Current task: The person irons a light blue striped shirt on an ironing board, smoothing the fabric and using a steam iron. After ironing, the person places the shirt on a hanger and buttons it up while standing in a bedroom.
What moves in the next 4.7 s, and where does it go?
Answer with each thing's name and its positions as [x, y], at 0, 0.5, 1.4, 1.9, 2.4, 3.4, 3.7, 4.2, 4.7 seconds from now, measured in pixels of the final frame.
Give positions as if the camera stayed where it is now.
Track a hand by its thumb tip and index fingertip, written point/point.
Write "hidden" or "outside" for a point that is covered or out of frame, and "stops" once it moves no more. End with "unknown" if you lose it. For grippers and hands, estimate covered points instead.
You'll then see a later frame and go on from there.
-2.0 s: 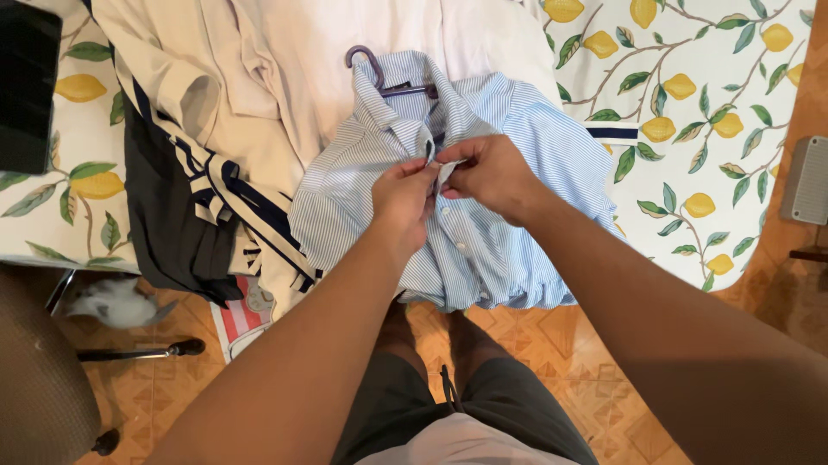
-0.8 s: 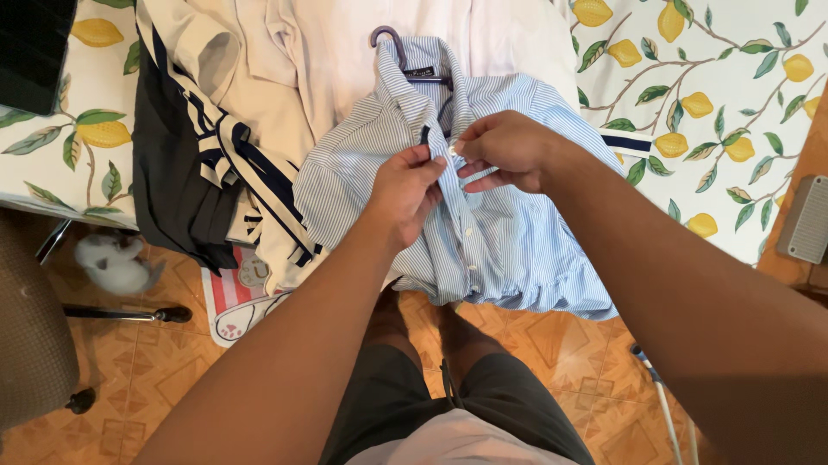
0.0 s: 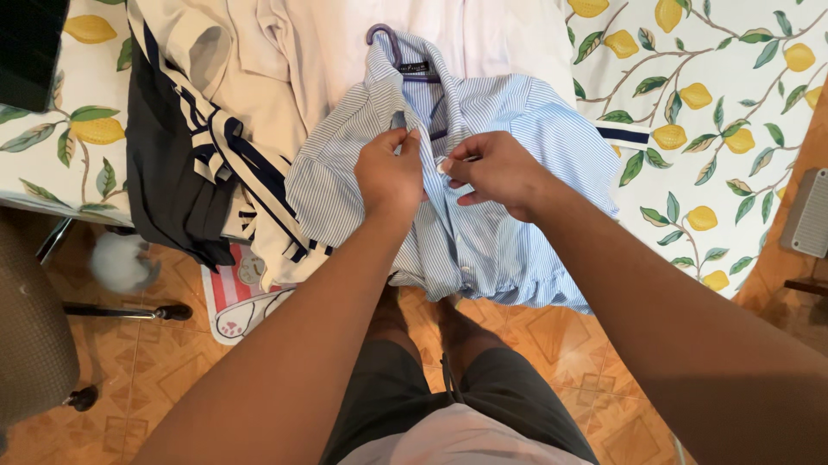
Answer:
left hand: [416, 132]/[416, 136] [413, 146]/[418, 155] [415, 140]/[413, 141] [433, 153]/[426, 145] [424, 152]/[426, 146] [439, 155]/[435, 154] [436, 153]/[428, 156] [431, 131]/[429, 128] [415, 155]/[409, 141]
right hand: [442, 167]/[446, 170] [443, 166]/[443, 170] [429, 136]/[431, 143] [435, 143]/[434, 149] [436, 137]/[436, 144] [445, 151]/[445, 159] [447, 154]/[444, 163] [469, 120]/[479, 100] [473, 190]/[482, 185]

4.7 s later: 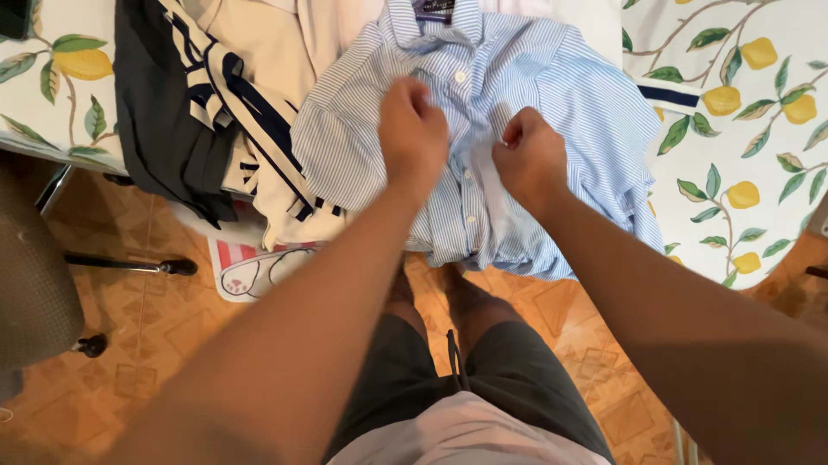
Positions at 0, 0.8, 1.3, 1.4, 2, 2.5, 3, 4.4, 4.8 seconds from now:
light blue striped shirt: [472, 142] [479, 113] [484, 96] [481, 98] [487, 107] [482, 106] [480, 109] [485, 124] [485, 127]
left hand: [435, 111]/[428, 96] [434, 148]/[429, 142] [460, 156]/[451, 140] [462, 155]/[453, 145] [476, 154]/[469, 148] [475, 150]/[463, 145] [476, 156]/[475, 152] [482, 156]/[483, 161] [483, 158]/[485, 163]
right hand: [498, 148]/[508, 142] [464, 172]/[461, 153] [477, 136]/[478, 135] [475, 144]/[476, 140] [484, 149]/[482, 145] [482, 152]/[481, 149] [483, 154]/[484, 151] [497, 162]/[505, 136] [493, 158]/[499, 144]

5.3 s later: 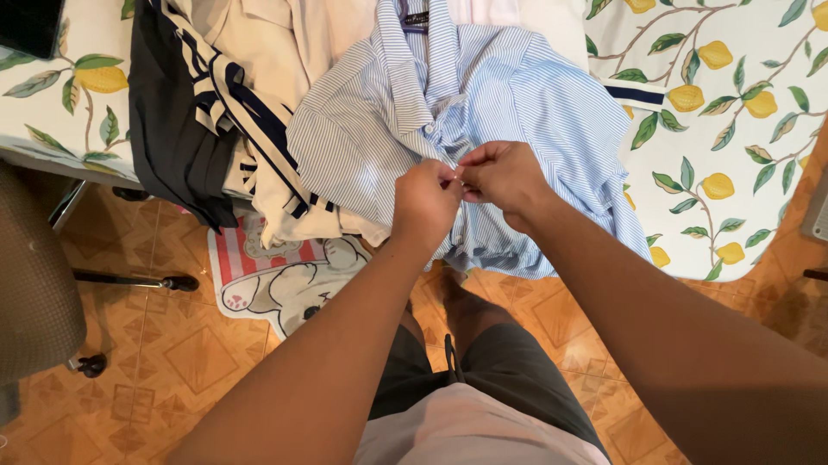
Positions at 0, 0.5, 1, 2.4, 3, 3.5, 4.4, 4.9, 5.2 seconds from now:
light blue striped shirt: [466, 145] [461, 141] [457, 137] [458, 119] [467, 107] [450, 102] [450, 135] [445, 147] [441, 147]
left hand: [459, 179]/[451, 178] [456, 176]/[455, 173] [450, 172]/[450, 169] [441, 165]/[424, 152] [439, 148]/[417, 138] [422, 148]/[416, 144] [442, 178]/[438, 176] [442, 178]/[435, 183] [436, 179]/[439, 173]
right hand: [461, 173]/[461, 168] [467, 168]/[475, 153] [460, 177]/[464, 155] [472, 159]/[470, 157] [467, 154]/[473, 164] [466, 148]/[471, 161] [454, 178]/[453, 181] [452, 186]/[450, 193] [453, 178]/[450, 184]

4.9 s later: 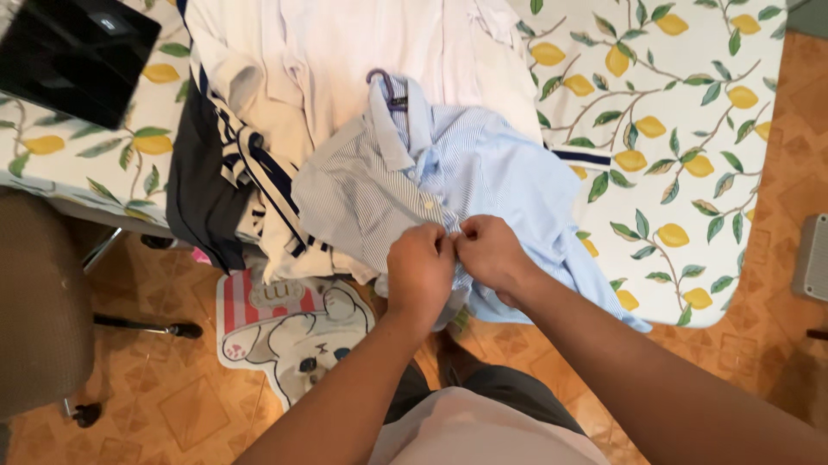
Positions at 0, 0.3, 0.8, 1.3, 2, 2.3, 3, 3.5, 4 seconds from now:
light blue striped shirt: [450, 207] [446, 206] [440, 194] [435, 195] stops
left hand: [449, 234]/[442, 239] [443, 235]/[445, 229] [442, 239]/[444, 235] [454, 240]/[449, 225] [435, 214]/[432, 215] [427, 207]/[430, 208] [435, 216]/[437, 212] [440, 217]/[436, 216] [441, 227]/[444, 220]
right hand: [456, 240]/[455, 246] [458, 233]/[455, 238] [452, 234]/[452, 236] [453, 228]/[452, 231] [447, 214]/[441, 221] [454, 207]/[451, 216] [445, 212]/[443, 222] [447, 216]/[453, 220] [449, 221]/[447, 225]

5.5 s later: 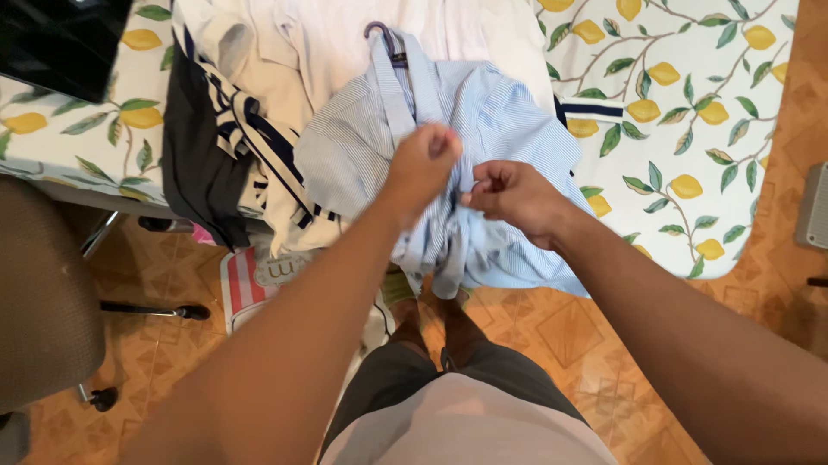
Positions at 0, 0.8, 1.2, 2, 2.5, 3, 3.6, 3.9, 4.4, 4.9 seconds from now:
light blue striped shirt: [453, 174] [445, 151] [452, 152] [434, 143] [448, 148] stops
left hand: [460, 146]/[458, 145] [439, 81]/[438, 79] [429, 113]/[430, 107] [422, 146]/[420, 146] [430, 147]/[428, 142] [448, 145]/[444, 139] [445, 143]/[443, 136] [448, 146]/[448, 142] [450, 155]/[456, 149] [459, 161]/[458, 159]
right hand: [468, 193]/[469, 184] [478, 148]/[482, 135] [464, 152]/[472, 149] [444, 149]/[443, 155] [456, 147]/[459, 158] [458, 149]/[463, 166] [453, 154]/[464, 165] [456, 156]/[469, 169] [463, 160]/[476, 172] [467, 163]/[474, 169]

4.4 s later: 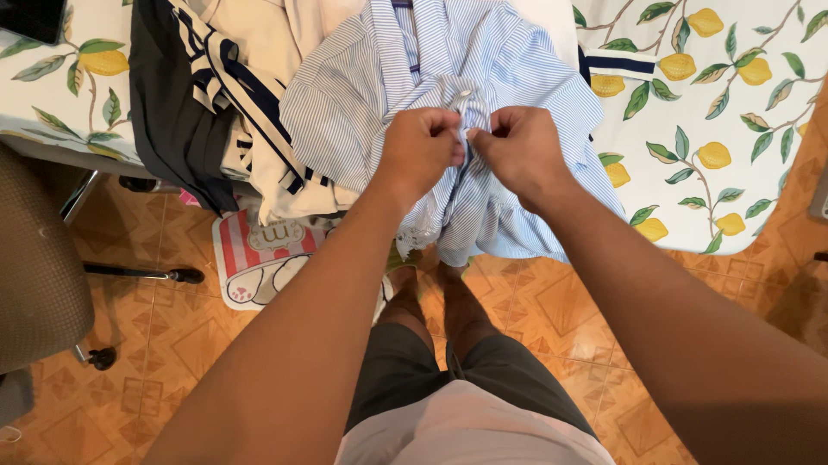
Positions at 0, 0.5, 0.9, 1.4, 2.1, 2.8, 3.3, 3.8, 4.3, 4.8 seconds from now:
left hand: [456, 129]/[463, 122] [465, 135]/[464, 132] [473, 141]/[478, 127] [472, 140]/[478, 135] [467, 137]/[471, 141] [459, 125]/[460, 126] [455, 122]/[457, 122] [456, 123]/[458, 123] [456, 129]/[459, 129] [456, 142]/[464, 138]
right hand: [470, 134]/[483, 148] [473, 137]/[481, 144] [484, 134]/[501, 138] [482, 140]/[492, 145] [479, 143]/[494, 153] [478, 129]/[483, 140] [482, 134]/[495, 148] [467, 129]/[473, 146] [467, 133]/[480, 149] [466, 140]/[467, 148]

